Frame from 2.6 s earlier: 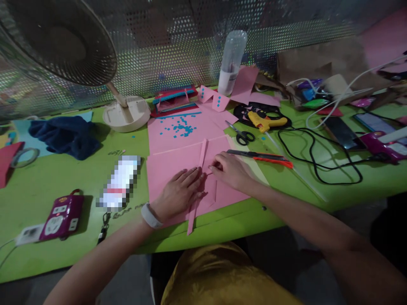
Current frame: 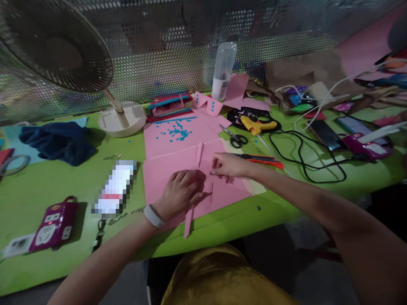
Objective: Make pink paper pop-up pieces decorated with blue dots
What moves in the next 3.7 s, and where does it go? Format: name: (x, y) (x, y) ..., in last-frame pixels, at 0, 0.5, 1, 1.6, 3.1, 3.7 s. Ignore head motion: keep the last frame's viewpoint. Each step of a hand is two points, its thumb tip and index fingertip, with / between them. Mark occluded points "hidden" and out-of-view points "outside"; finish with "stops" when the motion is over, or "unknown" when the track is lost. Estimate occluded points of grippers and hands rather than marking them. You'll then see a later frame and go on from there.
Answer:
left hand: (207, 195)/(205, 181) (208, 196)/(205, 179) (208, 196)/(204, 180) (209, 177)/(193, 184) (194, 196)/(198, 187) (193, 196)/(198, 190)
right hand: (210, 175)/(213, 167) (204, 180)/(214, 176) (207, 177)/(216, 174) (208, 178)/(217, 175) (204, 172)/(208, 169) (205, 181)/(202, 172)

